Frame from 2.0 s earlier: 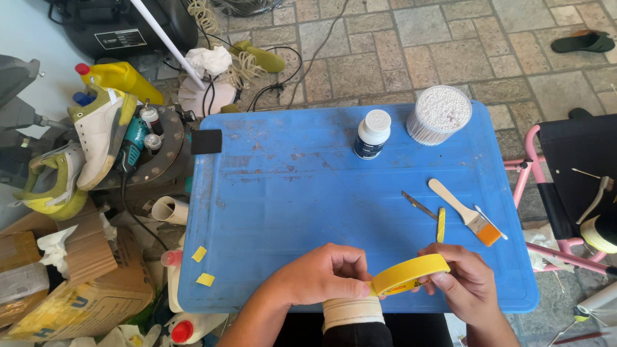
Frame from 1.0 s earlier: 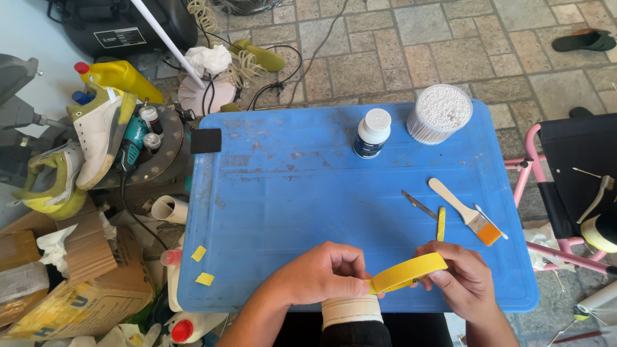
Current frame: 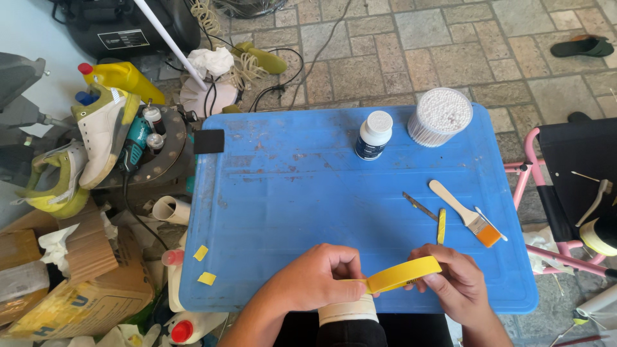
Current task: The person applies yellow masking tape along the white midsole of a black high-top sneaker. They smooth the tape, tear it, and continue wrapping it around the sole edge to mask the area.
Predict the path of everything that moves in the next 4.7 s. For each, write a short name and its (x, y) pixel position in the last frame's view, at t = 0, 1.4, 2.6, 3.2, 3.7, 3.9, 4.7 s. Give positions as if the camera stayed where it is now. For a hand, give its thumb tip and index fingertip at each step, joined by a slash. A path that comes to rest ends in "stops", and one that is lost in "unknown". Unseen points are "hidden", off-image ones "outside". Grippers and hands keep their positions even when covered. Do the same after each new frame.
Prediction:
yellow masking tape roll: (404, 275) (398, 274) (258, 198) (279, 253) (313, 255) (317, 257) (334, 213)
black high-top sneaker with white midsole: (349, 321) (350, 320) (268, 287) (309, 209) (314, 206) (322, 203) (328, 170)
left hand: (364, 292)/(357, 288) outside/(351, 257) (272, 334)/(193, 255) (336, 268)/(250, 282) (361, 285)/(265, 282) (335, 280)/(287, 246) (349, 243)/(318, 198)
right hand: (428, 274)/(418, 255) (405, 286)/(411, 248) (272, 209)/(269, 155) (284, 227)/(276, 211) (305, 230)/(297, 214) (310, 232)/(303, 216) (326, 185)/(321, 172)

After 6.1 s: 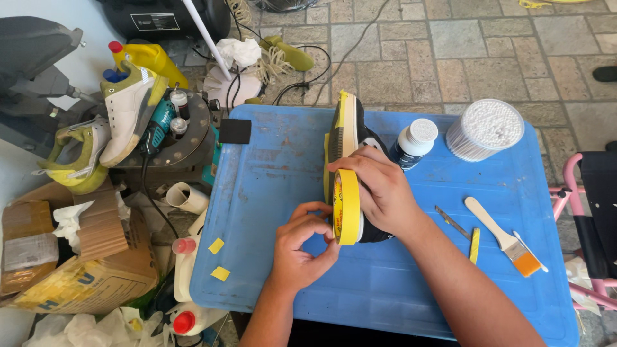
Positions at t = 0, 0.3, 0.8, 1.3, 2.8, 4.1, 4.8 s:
yellow masking tape roll: (346, 206) (348, 212) (350, 213) (342, 212) (318, 214) (325, 213) (326, 212)
right hand: (343, 181)/(334, 166) (341, 184)/(336, 170) (341, 183)/(339, 171) (338, 188)/(331, 172) (323, 194)/(315, 177) (326, 191)/(316, 176) (326, 190)/(316, 175)

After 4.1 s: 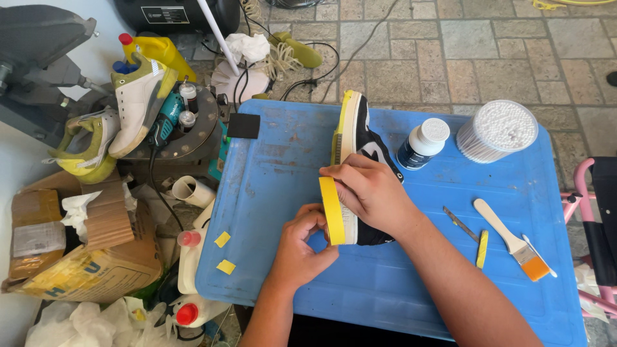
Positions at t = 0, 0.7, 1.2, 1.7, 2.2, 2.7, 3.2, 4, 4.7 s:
yellow masking tape roll: (332, 210) (333, 209) (333, 209) (334, 207) (331, 205) (332, 204) (333, 204) (331, 205) (310, 247)
black high-top sneaker with white midsole: (362, 164) (363, 163) (364, 163) (363, 164) (363, 164) (364, 164) (364, 164) (365, 167) (356, 213)
left hand: (335, 244)/(332, 231) (340, 246)/(333, 223) (337, 242)/(333, 228) (336, 239)/(330, 230) (337, 238)/(330, 232) (338, 235)/(332, 230) (340, 233)/(333, 229) (342, 230)/(328, 206) (348, 294)/(317, 234)
right hand: (333, 188)/(324, 173) (333, 187)/(324, 172) (333, 186)/(324, 171) (333, 183)/(325, 169) (333, 182)/(325, 168) (335, 180)/(328, 168) (334, 180)/(328, 169) (337, 189)/(326, 172) (324, 230)/(320, 212)

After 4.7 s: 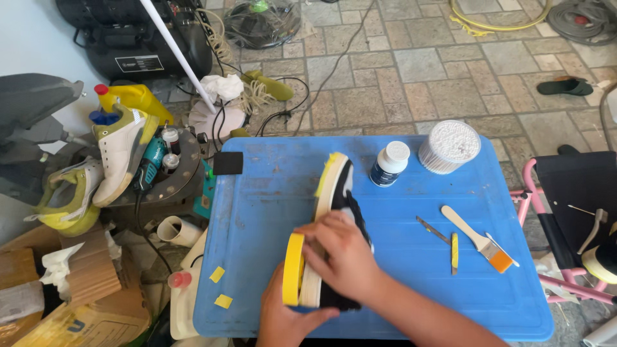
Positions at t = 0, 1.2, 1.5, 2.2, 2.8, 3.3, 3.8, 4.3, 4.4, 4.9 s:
yellow masking tape roll: (294, 269) (373, 237) (377, 241) (381, 234) stops
black high-top sneaker with white midsole: (335, 231) (397, 245) (397, 244) stops
left hand: (337, 312)/(301, 256) (370, 300)/(356, 241) (350, 268)/(350, 247) (350, 261)/(346, 256) (350, 258)/(344, 256) (349, 257)/(347, 250) stops
right hand: (306, 251)/(300, 234) (386, 226)/(389, 210) (384, 224)/(393, 213) (385, 216)/(394, 207) (383, 213)/(394, 206) (381, 215)/(392, 206) (381, 213)/(392, 202) (383, 211)/(393, 198) (381, 213)/(385, 196) (383, 211)/(381, 196)

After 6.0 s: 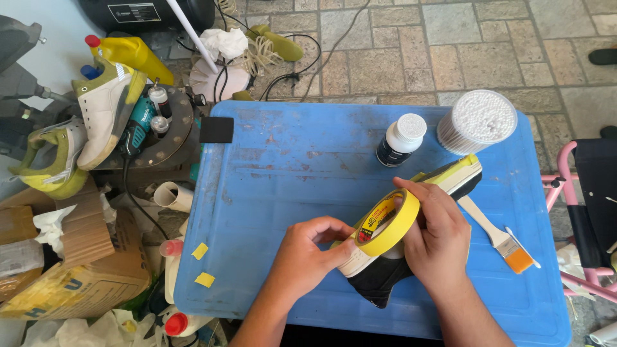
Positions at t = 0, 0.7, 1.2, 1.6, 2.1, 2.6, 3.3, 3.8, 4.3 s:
yellow masking tape roll: (387, 223) (385, 221) (379, 221) (381, 223) (390, 223) (388, 215) (394, 210) (400, 212) (400, 211)
left hand: (352, 244)/(353, 235) (357, 243)/(350, 238) (358, 241)/(354, 236) (360, 240)/(355, 235) (356, 241)/(354, 235) (358, 240)/(354, 233) (357, 239)/(353, 234) (360, 232)/(354, 233) (362, 231)/(355, 230)
right hand: (398, 200)/(399, 182) (403, 206)/(401, 181) (397, 216)/(395, 184) (396, 210)/(397, 184) (403, 202)/(407, 181) (411, 206)/(404, 177) (398, 205)/(412, 173) (406, 196)/(413, 172) (406, 193)/(413, 172)

